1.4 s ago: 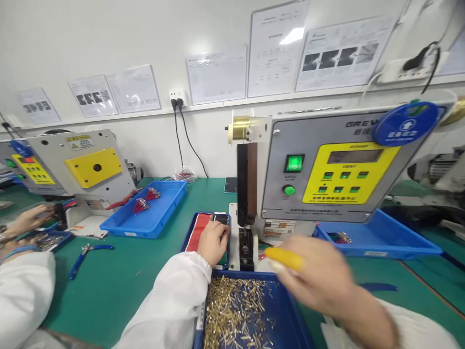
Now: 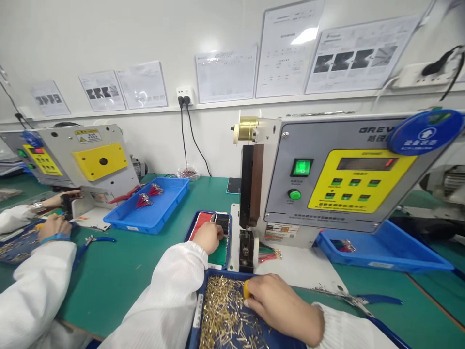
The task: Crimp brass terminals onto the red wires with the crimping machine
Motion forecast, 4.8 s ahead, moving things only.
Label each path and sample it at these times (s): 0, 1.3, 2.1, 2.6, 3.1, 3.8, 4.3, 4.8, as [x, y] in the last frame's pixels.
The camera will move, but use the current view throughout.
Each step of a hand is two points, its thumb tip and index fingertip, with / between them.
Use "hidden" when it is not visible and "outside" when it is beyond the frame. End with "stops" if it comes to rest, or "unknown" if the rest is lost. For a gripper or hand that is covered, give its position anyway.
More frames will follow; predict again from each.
brass terminal: hidden hidden hidden hidden hidden [255, 234] [245, 224] [246, 225]
left hand: [217, 236]/[222, 240] [220, 226]/[222, 231] [224, 226]/[227, 231] [229, 227]/[231, 230] [231, 226]/[235, 229] [225, 220]/[231, 223] [229, 223]/[230, 223] [231, 225]/[233, 222]
right hand: [250, 298]/[256, 303] [253, 295]/[250, 298] [249, 272]/[248, 269] [247, 272]/[251, 272] [249, 274]/[248, 269] [248, 262]/[248, 257] [250, 224]/[250, 234] [247, 224]/[251, 231]

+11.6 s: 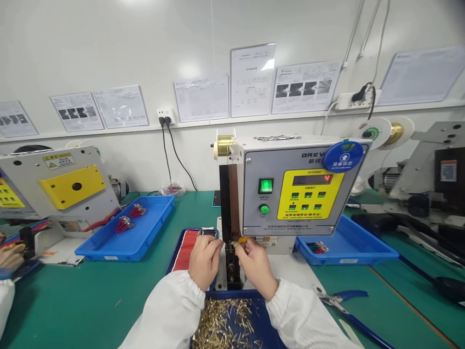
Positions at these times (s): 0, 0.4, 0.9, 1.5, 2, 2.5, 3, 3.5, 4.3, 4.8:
brass terminal: [232, 243] [264, 265] hidden hidden hidden hidden hidden hidden hidden hidden
bunch of short coloured wires: [224, 242] [253, 270] hidden hidden hidden hidden hidden hidden hidden hidden
bunch of short coloured wires: hidden hidden hidden hidden [211, 249] [211, 248] [210, 248] [211, 245] [209, 242] [216, 240]
left hand: [218, 246]/[223, 244] [219, 246]/[222, 243] [187, 238]/[189, 234] [187, 238]/[189, 239] [207, 246]/[210, 252] unknown
right hand: [235, 242]/[241, 250] [268, 250]/[266, 253] [255, 264]/[256, 269] [231, 328]/[234, 311] [237, 323]/[240, 315] [239, 325]/[243, 314] [241, 323]/[244, 311] [242, 311]/[241, 306] [232, 278]/[228, 271] [236, 246]/[238, 251]

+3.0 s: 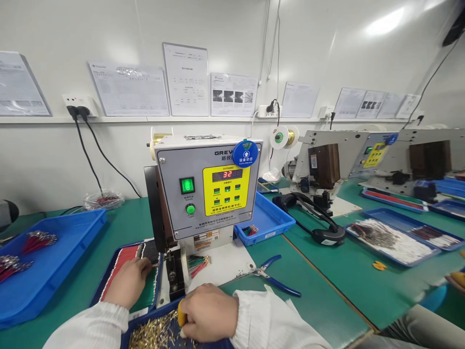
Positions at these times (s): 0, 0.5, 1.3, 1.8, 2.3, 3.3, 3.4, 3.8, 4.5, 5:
bunch of short coloured wires: [151, 265] [152, 261] [150, 257] [156, 254] [158, 255] stops
left hand: [148, 265]/[151, 272] [147, 260]/[152, 261] [146, 257]/[149, 262] [150, 254]/[151, 257] [155, 257]/[155, 252] [153, 259]/[158, 255] stops
right hand: [181, 339]/[185, 322] [181, 324]/[182, 319] [163, 295]/[160, 288] [170, 256]/[175, 260] [173, 253]/[177, 254] stops

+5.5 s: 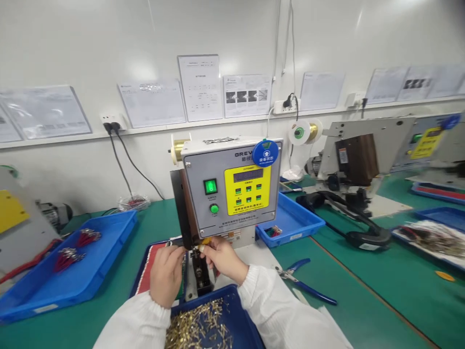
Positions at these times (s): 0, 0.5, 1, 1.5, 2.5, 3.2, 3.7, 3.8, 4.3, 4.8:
brass terminal: [195, 248] [197, 249] [197, 250] [197, 249] [197, 250] [197, 249] [197, 250] [197, 250] [198, 248] [231, 259]
bunch of short coloured wires: [187, 250] [189, 251] [189, 252] [189, 250] [189, 252] [189, 251] [189, 251] [189, 251] [190, 250] [223, 267]
right hand: [199, 245]/[204, 249] [201, 247]/[204, 251] [201, 246]/[204, 250] [203, 246]/[206, 252] [202, 247]/[208, 254] [203, 246]/[208, 253] [202, 247]/[208, 254] [202, 247]/[208, 254] [203, 245]/[208, 253] [235, 249]/[234, 251]

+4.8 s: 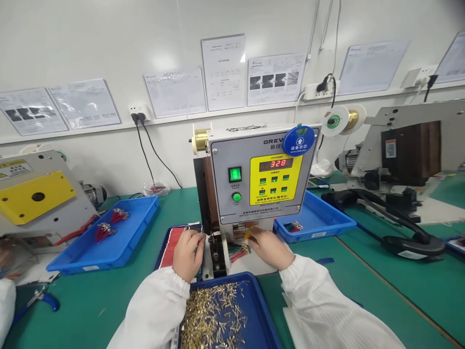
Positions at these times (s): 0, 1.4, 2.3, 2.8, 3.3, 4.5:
bunch of short coloured wires: hidden hidden [177, 240] [194, 247] hidden [193, 240]
left hand: [202, 239]/[205, 237] [172, 244]/[176, 244] [174, 241]/[178, 243] [192, 252]/[196, 253] unknown
right hand: [251, 239]/[250, 241] [229, 306]/[230, 306] [229, 304]/[228, 306] [230, 307]/[233, 309] [232, 304]/[235, 307] [234, 306]/[234, 309]

